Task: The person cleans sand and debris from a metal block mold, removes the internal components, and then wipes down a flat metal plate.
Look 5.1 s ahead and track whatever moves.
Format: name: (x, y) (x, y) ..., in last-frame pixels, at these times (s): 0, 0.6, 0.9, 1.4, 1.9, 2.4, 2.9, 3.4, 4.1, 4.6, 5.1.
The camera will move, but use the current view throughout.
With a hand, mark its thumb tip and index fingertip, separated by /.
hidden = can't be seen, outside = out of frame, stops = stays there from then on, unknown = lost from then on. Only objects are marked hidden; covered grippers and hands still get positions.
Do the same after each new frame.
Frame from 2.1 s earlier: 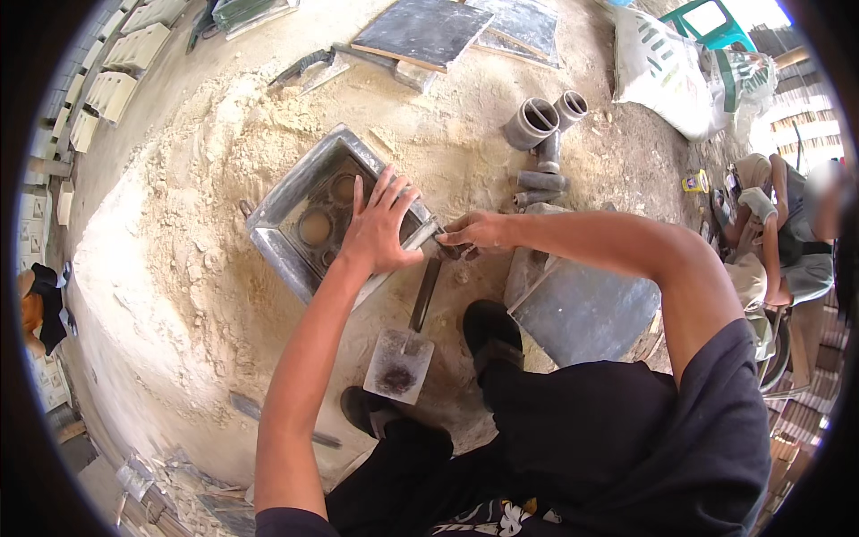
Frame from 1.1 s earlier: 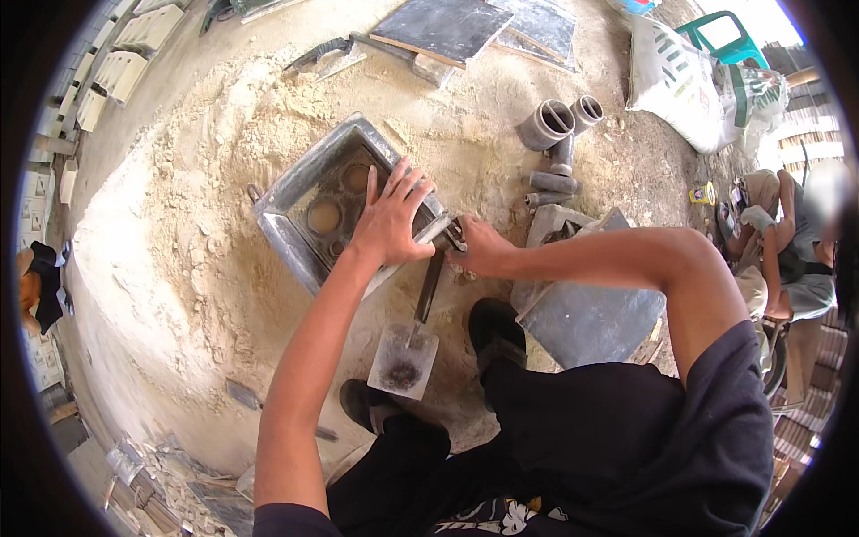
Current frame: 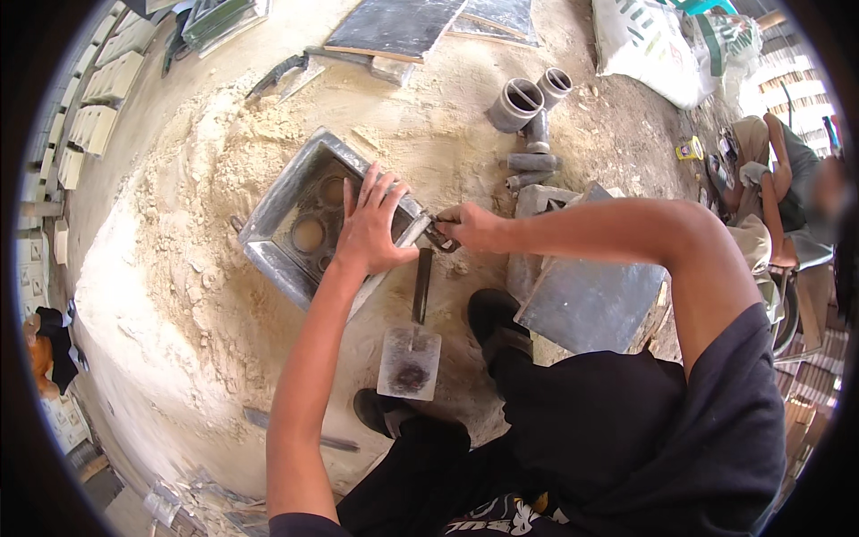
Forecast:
left hand: (408, 247)/(403, 187) (405, 249)/(401, 191) (404, 248)/(400, 189) (406, 248)/(400, 188) (405, 247)/(400, 188) (411, 247)/(404, 191) (411, 245)/(407, 189) (393, 194)/(354, 173) (426, 230)/(417, 207) (414, 237)/(409, 208) (414, 235)/(408, 207)
right hand: (433, 237)/(437, 234) (432, 257)/(446, 241) (437, 232)/(439, 238) (441, 231)/(445, 237) (438, 247)/(448, 242) (443, 217)/(450, 218) (439, 248)/(450, 234) (438, 252)/(451, 236) (441, 254)/(455, 230) (439, 255)/(452, 229) (431, 243)/(448, 243)

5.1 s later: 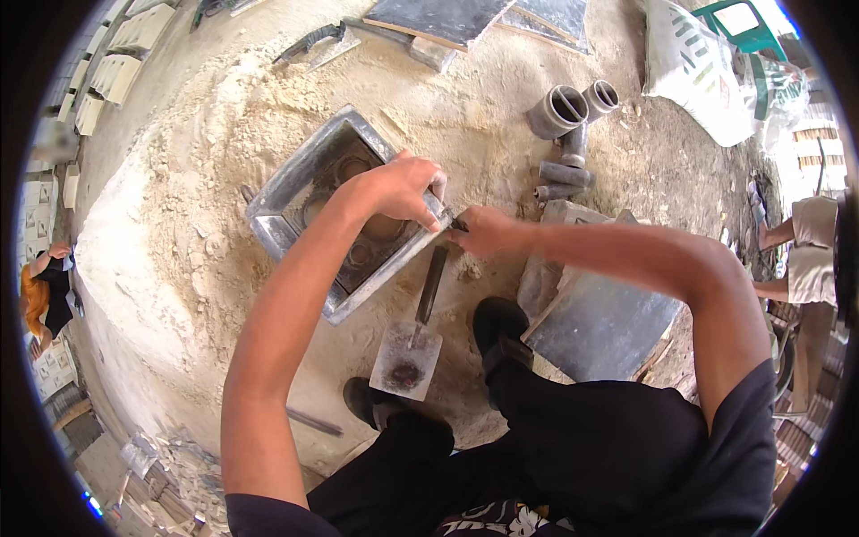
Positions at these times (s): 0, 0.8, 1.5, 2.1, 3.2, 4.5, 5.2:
left hand: (432, 230)/(430, 200) (440, 227)/(442, 202) (277, 221)/(284, 228) (279, 220)/(286, 222) (259, 243)/(279, 221) (270, 236)/(293, 255) (280, 244)/(301, 260)
right hand: (448, 239)/(466, 241) (449, 231)/(464, 234) (271, 191)/(282, 174) (269, 199)/(274, 191) (274, 193)/(272, 185) (333, 97)/(347, 96) (389, 245)/(342, 191)

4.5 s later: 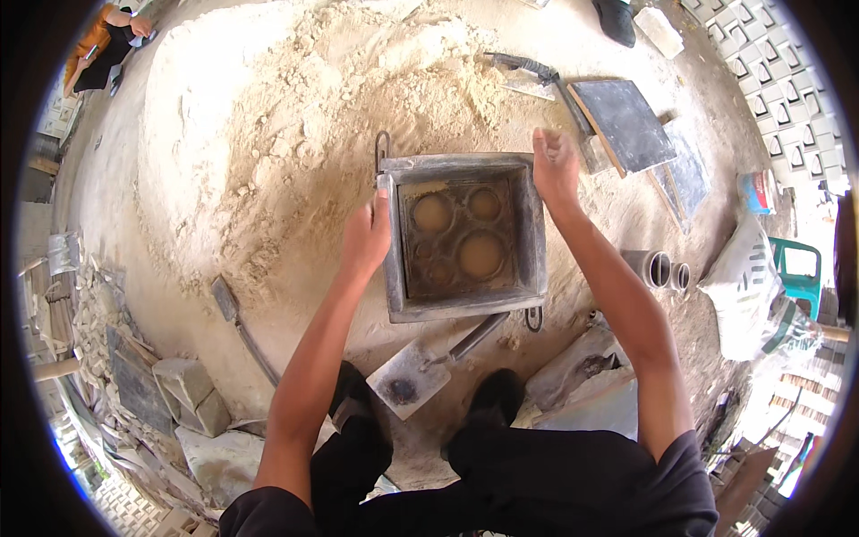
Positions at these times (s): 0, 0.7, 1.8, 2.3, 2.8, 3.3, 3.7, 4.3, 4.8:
left hand: (379, 192)/(379, 223) (384, 208)/(386, 234) (402, 239)/(395, 231) (395, 241)/(400, 237) (403, 258)/(387, 224) (394, 256)/(368, 224) (399, 245)/(377, 219) (394, 249)/(379, 226) (391, 245)/(384, 232)
right hand: (523, 134)/(525, 138) (461, 276)/(459, 205) (467, 269)/(487, 264) (452, 273)/(473, 269) (450, 276)/(470, 267) (505, 263)/(539, 271) (524, 314)/(518, 325) (514, 314)/(523, 315) (497, 287)/(521, 282)

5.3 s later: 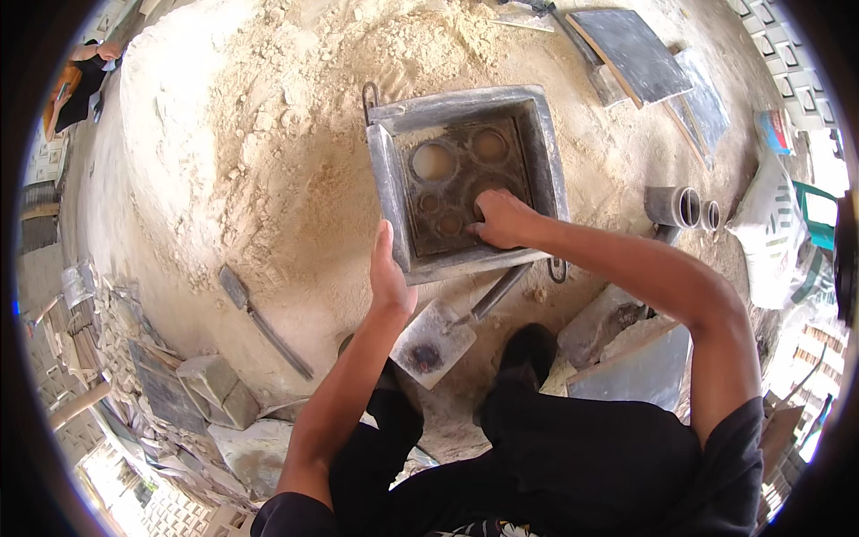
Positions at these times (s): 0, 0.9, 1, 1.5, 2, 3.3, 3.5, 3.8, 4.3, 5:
left hand: (382, 222)/(404, 209) (402, 200)/(386, 163) (405, 201)/(389, 162) (405, 207)/(387, 165) (406, 213)/(390, 173) (381, 143)/(372, 140) (380, 145)/(372, 141) (367, 146)/(357, 144) (346, 169)/(374, 156) (351, 130)/(347, 117)
right hand: (472, 230)/(485, 216) (533, 98)/(549, 100) (545, 72)/(552, 85) (523, 74)/(516, 95) (506, 44)/(477, 71) (439, 187)/(436, 175) (433, 194)/(443, 179) (431, 179)/(438, 173) (539, 136)/(541, 144) (522, 44)/(489, 56)

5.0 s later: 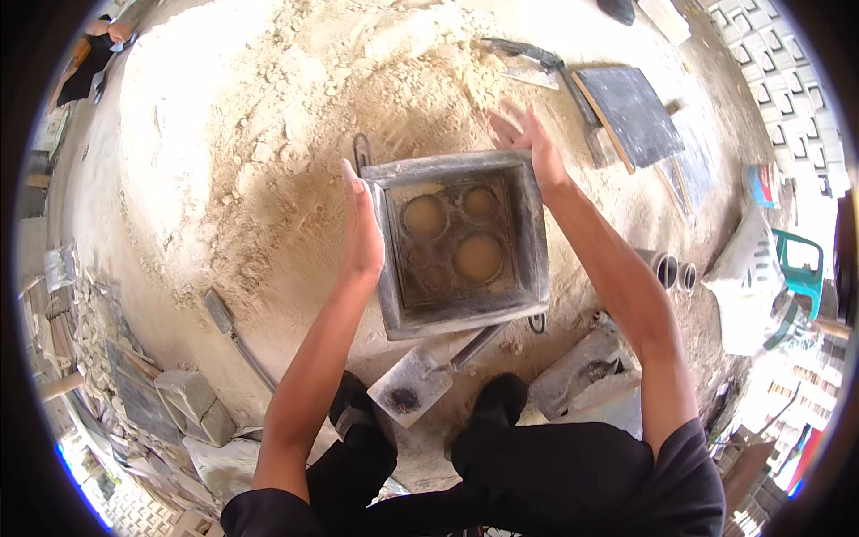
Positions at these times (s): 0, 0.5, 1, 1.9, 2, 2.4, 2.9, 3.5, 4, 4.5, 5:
left hand: (349, 185)/(345, 162) (385, 215)/(379, 218) (412, 225)/(403, 225) (376, 204)/(375, 201) (362, 189)/(364, 181) (357, 181)/(366, 178) (362, 176)/(373, 180) (386, 169)/(372, 178) (396, 147)/(385, 164) (370, 122)/(388, 131) (359, 208)/(379, 238)
right hand: (527, 106)/(491, 111) (490, 125)/(504, 136) (429, 158)/(470, 166) (367, 154)/(387, 153) (363, 154)/(384, 152) (356, 158)/(382, 150) (344, 153)/(371, 147) (366, 159)/(406, 164) (370, 154)/(404, 164) (361, 158)/(396, 168) (424, 141)/(462, 151)

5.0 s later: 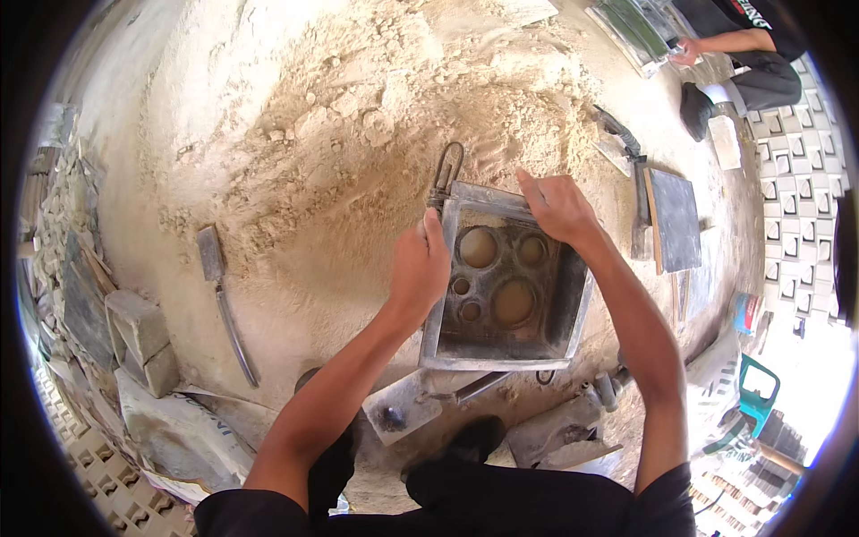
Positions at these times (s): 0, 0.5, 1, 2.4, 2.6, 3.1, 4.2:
left hand: (433, 215)/(435, 252) (449, 206)/(443, 190) (488, 199)/(477, 173) (446, 175)/(436, 191) (447, 177)/(436, 191) (463, 190)/(438, 181) (437, 172)/(432, 177)
right hand: (520, 180)/(544, 203) (513, 175)/(521, 197) (542, 135)/(550, 151) (492, 194)/(499, 184) (571, 217)/(583, 199) (550, 354)/(544, 346) (526, 353)/(533, 347)

